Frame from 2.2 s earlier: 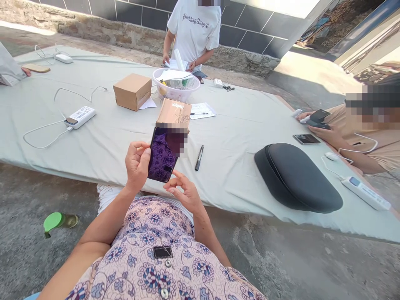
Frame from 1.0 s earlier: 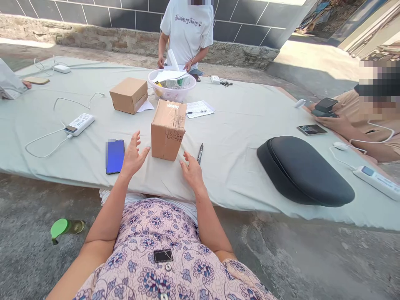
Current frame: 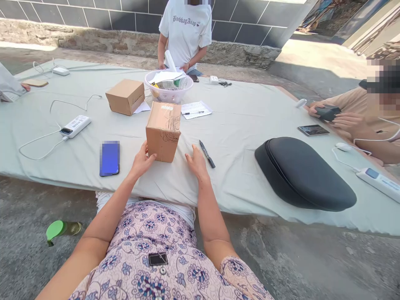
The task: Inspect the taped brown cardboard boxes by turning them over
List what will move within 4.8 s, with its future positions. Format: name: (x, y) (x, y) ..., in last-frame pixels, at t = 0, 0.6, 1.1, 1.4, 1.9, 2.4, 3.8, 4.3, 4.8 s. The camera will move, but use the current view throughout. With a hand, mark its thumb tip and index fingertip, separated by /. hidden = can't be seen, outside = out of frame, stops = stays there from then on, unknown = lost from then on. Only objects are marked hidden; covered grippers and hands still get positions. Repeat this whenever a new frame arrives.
taped brown cardboard box with scribbles: (163, 132) (168, 135) (162, 145) (162, 145) (168, 148) (169, 146) (167, 147) (163, 140) (163, 140)
left hand: (155, 155)/(151, 139) (168, 157)/(167, 149) (157, 155)/(155, 159) (161, 150)/(145, 134) (170, 155)/(157, 144) (163, 152)/(155, 143) (164, 165)/(166, 157) (149, 156)/(149, 142) (147, 161)/(148, 162)
right hand: (185, 154)/(188, 145) (185, 153)/(189, 143) (179, 155)/(179, 148) (175, 156)/(178, 150) (173, 156)/(184, 154) (188, 154)/(190, 149) (193, 149)/(191, 151) (179, 155)/(180, 156) (177, 160)/(178, 162)

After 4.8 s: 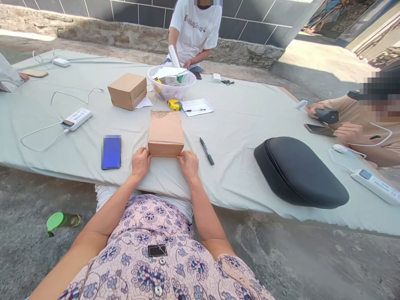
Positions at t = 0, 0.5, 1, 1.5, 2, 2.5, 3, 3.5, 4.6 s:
taped brown cardboard box with scribbles: (166, 134) (166, 134) (167, 134) (156, 129) (162, 129) (155, 135) (150, 137) (147, 137) (170, 137)
left hand: (148, 156)/(149, 157) (153, 155)/(148, 146) (160, 155)/(146, 140) (162, 154)/(163, 144) (176, 152)/(181, 142) (176, 158)/(182, 152) (173, 155)/(177, 145) (165, 153)/(170, 142) (145, 150)/(145, 146)
right hand: (178, 156)/(178, 157) (173, 154)/(180, 150) (169, 155)/(179, 144) (170, 154)/(173, 153) (180, 152)/(187, 142) (181, 152)/(180, 143) (176, 149)/(177, 140) (171, 147)/(171, 136) (186, 152)/(187, 150)

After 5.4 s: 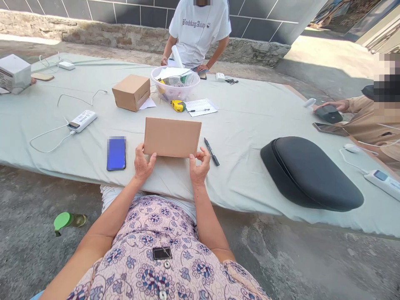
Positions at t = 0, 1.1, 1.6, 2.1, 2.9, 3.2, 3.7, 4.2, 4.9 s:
left hand: (154, 154)/(144, 143) (158, 152)/(141, 140) (148, 150)/(145, 145) (147, 155)/(147, 145) (146, 152)/(145, 146) (148, 151)/(143, 142) (163, 160)/(141, 143) (159, 156)/(139, 141) (162, 162)/(152, 150)
right hand: (192, 155)/(199, 148) (193, 156)/(200, 148) (198, 156)/(197, 152) (194, 160)/(193, 153) (193, 157)/(192, 152) (192, 156)/(193, 152) (175, 160)/(196, 148) (187, 157)/(192, 149) (189, 155)/(201, 152)

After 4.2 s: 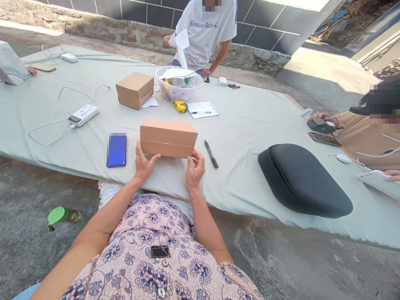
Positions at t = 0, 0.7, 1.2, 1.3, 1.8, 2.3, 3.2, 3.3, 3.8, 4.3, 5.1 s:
taped brown cardboard box with scribbles: (168, 138) (178, 141) (168, 142) (167, 141) (159, 135) (178, 136) (184, 139) (184, 140) (175, 140) (194, 156) (193, 154)
left hand: (160, 155)/(141, 138) (163, 161)/(153, 148) (152, 151)/(142, 142) (150, 150)/(142, 141) (142, 145)/(139, 135) (174, 156)/(183, 148) (182, 169)/(187, 157) (181, 169)/(184, 157) (168, 165)/(151, 131) (187, 180)/(173, 143) (185, 176)/(172, 141)
right hand: (188, 157)/(193, 150) (190, 155)/(201, 153) (189, 157)/(190, 156) (188, 157)/(189, 156) (183, 157)/(187, 152) (203, 156)/(202, 150) (198, 165)/(199, 153) (199, 166)/(200, 154) (175, 171)/(171, 163) (192, 180)/(193, 175) (221, 159)/(221, 153)

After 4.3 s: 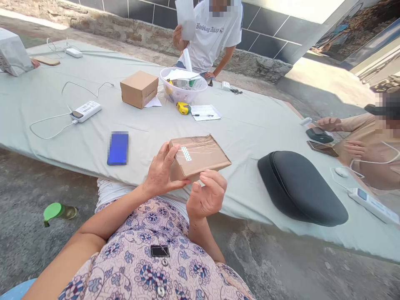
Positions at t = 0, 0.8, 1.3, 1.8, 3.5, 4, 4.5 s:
taped brown cardboard box with scribbles: (197, 158) (195, 156) (189, 135) (186, 143) (190, 175) (187, 170) (180, 167)
left hand: (189, 181)/(176, 144) (186, 178)/(175, 142) (174, 149)/(165, 121) (161, 162)/(164, 149) (157, 168)/(163, 156) (159, 166)/(164, 151) (159, 173)/(163, 161)
right hand: (194, 182)/(196, 177) (223, 163)/(224, 156) (191, 151)/(199, 145) (185, 166)/(190, 160) unknown

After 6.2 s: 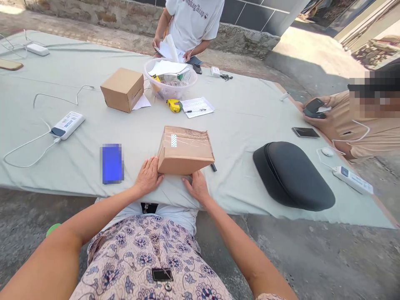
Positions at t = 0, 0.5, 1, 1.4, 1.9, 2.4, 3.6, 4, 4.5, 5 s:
taped brown cardboard box with scribbles: (184, 151) (184, 150) (182, 151) (181, 152) (176, 154) (174, 155) (172, 152) stops
left hand: (161, 175)/(158, 159) (162, 174)/(158, 158) (161, 179)/(156, 161) (158, 177)/(155, 166) (156, 178)/(152, 165) (149, 175)/(148, 164) (150, 176)/(150, 164) (144, 177)/(145, 161) (148, 132)/(152, 127) (151, 131)/(155, 130)
right hand: (185, 178)/(186, 172) (185, 177)/(186, 171) (185, 177)/(186, 172) (185, 176)/(186, 173) (181, 179)/(184, 177) (184, 179)/(182, 178) (198, 150)/(200, 128) (190, 144)/(190, 128) stops

